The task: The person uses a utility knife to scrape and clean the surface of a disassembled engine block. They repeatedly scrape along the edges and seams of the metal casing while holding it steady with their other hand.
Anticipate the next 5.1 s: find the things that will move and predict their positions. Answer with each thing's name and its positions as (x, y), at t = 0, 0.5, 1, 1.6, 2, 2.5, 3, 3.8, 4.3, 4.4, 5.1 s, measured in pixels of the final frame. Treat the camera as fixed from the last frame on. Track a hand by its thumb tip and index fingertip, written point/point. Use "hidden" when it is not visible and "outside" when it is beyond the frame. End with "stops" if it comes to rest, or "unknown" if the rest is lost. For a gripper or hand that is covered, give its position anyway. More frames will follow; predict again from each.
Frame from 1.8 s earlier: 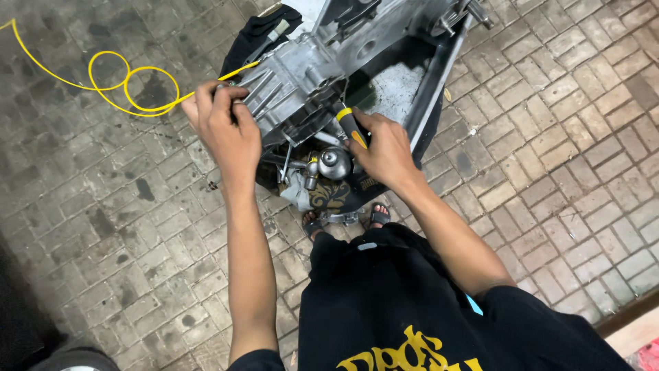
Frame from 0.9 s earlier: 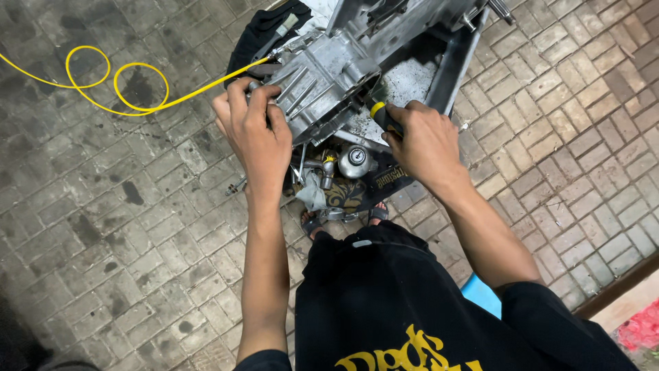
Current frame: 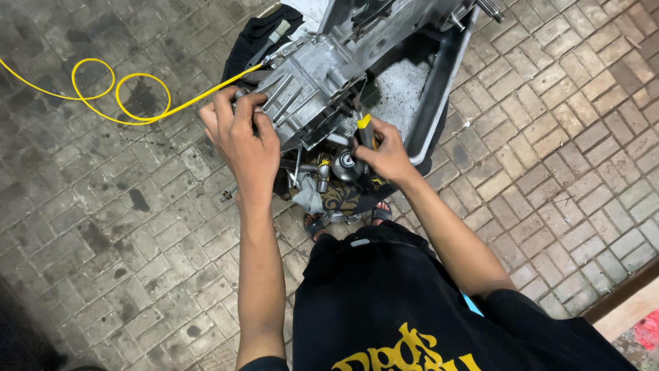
yellow and black utility knife: (367, 135) (358, 136) (355, 138) (361, 139) (383, 133) (384, 122) (387, 138) (378, 142) (373, 144) (373, 142) (385, 123)
right hand: (354, 153)/(353, 141) (354, 152)/(345, 116) (351, 156)/(348, 104) (356, 155)/(343, 111) (373, 140)/(372, 129) (375, 127)/(373, 117) (374, 118)/(380, 139) (373, 116)/(369, 136) (368, 113)/(360, 134) (368, 115)/(360, 134) (370, 116)/(377, 133)

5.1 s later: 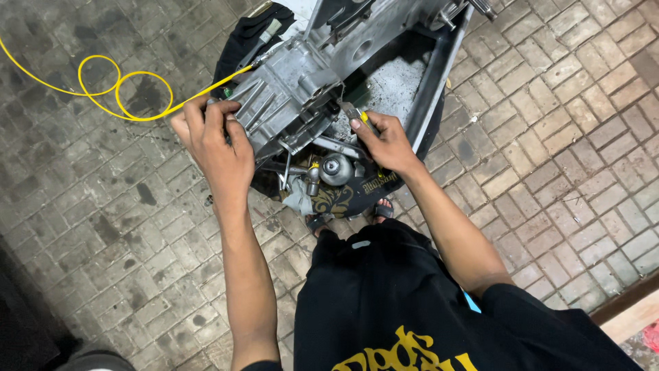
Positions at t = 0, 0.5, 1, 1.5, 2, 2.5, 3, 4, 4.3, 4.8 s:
yellow and black utility knife: (369, 128) (367, 125) (365, 146) (358, 151) (362, 151) (373, 150) (369, 141) (373, 150) (377, 152) (388, 148)
left hand: (226, 117)/(235, 111) (225, 117)/(234, 111) (224, 118)/(235, 112) (222, 116)/(233, 109) (222, 118)/(233, 112) (224, 116)/(233, 112) (227, 117)/(235, 111) (253, 130)/(233, 119) (347, 147)/(346, 133) (351, 130)/(350, 132)
right hand: (354, 121)/(361, 138) (354, 124)/(362, 138) (350, 118)/(351, 140) (352, 116)/(348, 139) (358, 111)/(354, 140) (369, 112)/(364, 137) (348, 135)/(359, 143) (351, 146)/(360, 152) (351, 149)/(360, 151) (362, 152)/(375, 154)

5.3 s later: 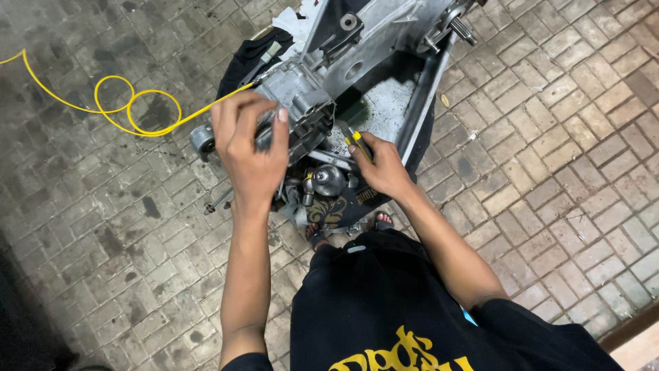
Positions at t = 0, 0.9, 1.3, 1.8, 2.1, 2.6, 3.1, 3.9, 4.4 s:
yellow and black utility knife: (362, 147) (367, 151) (397, 142) (397, 147) (396, 147) (394, 145) (376, 155) (346, 151) (341, 148)
left hand: (281, 107)/(278, 107) (360, 150)/(347, 131) (331, 120)/(327, 120) (330, 122)/(332, 122) (330, 122)/(334, 123) (340, 133)/(353, 134) (235, 164)/(214, 145) (279, 116)/(251, 96) (279, 117)/(251, 98)
right hand: (350, 151)/(351, 150) (352, 142)/(352, 152) (385, 136)/(386, 148) (382, 145)/(384, 152) (382, 144)/(383, 152) (383, 144)/(383, 152) (364, 157)/(360, 149) (334, 158)/(337, 135) (329, 152)/(332, 139)

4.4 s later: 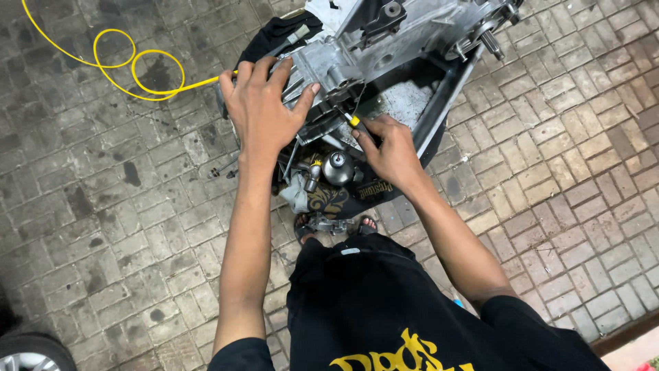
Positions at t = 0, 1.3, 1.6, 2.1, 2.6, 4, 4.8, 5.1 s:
yellow and black utility knife: (364, 131) (382, 161) (381, 159) (392, 153) (398, 137) (374, 135) (367, 149) (368, 150)
left hand: (317, 84)/(290, 60) (313, 85)/(298, 68) (316, 96)/(307, 81) (378, 125)/(375, 115) (372, 114)/(369, 130) (311, 75)/(298, 66) stops
right hand: (354, 132)/(357, 121) (369, 138)/(367, 155) (374, 139)/(376, 159) (384, 141)/(381, 149) (384, 131)/(383, 138) (361, 138)/(367, 116) (360, 128)/(360, 149) (359, 128)/(349, 149)

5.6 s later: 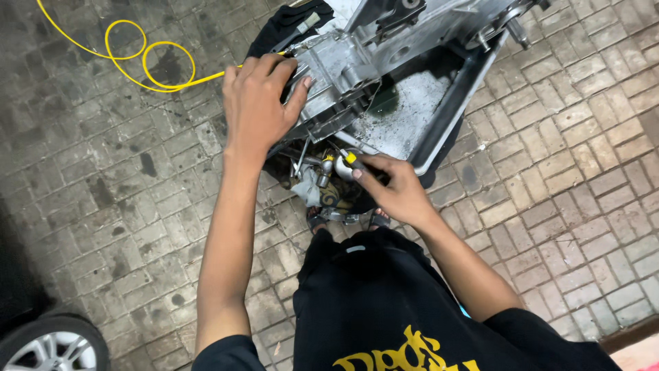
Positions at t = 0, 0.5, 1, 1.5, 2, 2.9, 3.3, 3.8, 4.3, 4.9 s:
yellow and black utility knife: (368, 171) (374, 161) (356, 139) (346, 141) (359, 148) (392, 169) (328, 180) (311, 177) (310, 166) (319, 188)
left hand: (306, 77)/(293, 65) (304, 88)/(278, 67) (274, 45)/(259, 71) (267, 37)/(255, 61) (267, 36)/(254, 56) (267, 45)/(256, 73) (263, 37)/(250, 62) stops
right hand: (354, 171)/(350, 158) (359, 166)/(361, 144) (345, 147)/(348, 126) (336, 138)/(348, 147) (344, 127)/(355, 154) (395, 159)/(375, 160) (324, 183)/(324, 166) (302, 182)/(306, 159) (306, 167)/(307, 151) (318, 168)/(303, 179)

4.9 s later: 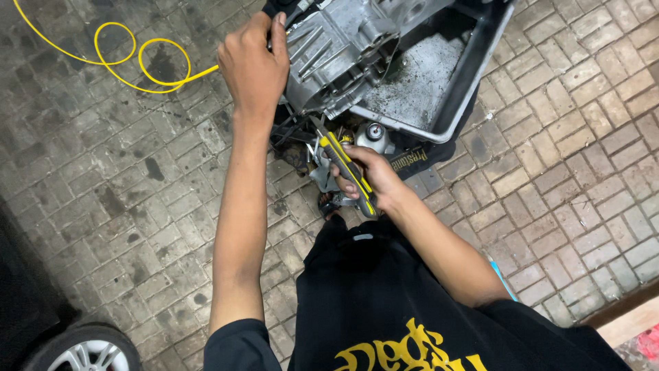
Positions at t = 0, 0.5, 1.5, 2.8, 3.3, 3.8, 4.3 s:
yellow and black utility knife: (347, 169) (437, 127) (418, 100) (423, 124) (415, 126) (419, 114) (403, 86)
right hand: (344, 148)/(329, 162) (424, 130)/(421, 114) (414, 106)/(416, 90) (420, 105)/(411, 117) (414, 106)/(402, 112) (412, 101)/(409, 100) (382, 85)/(383, 86)

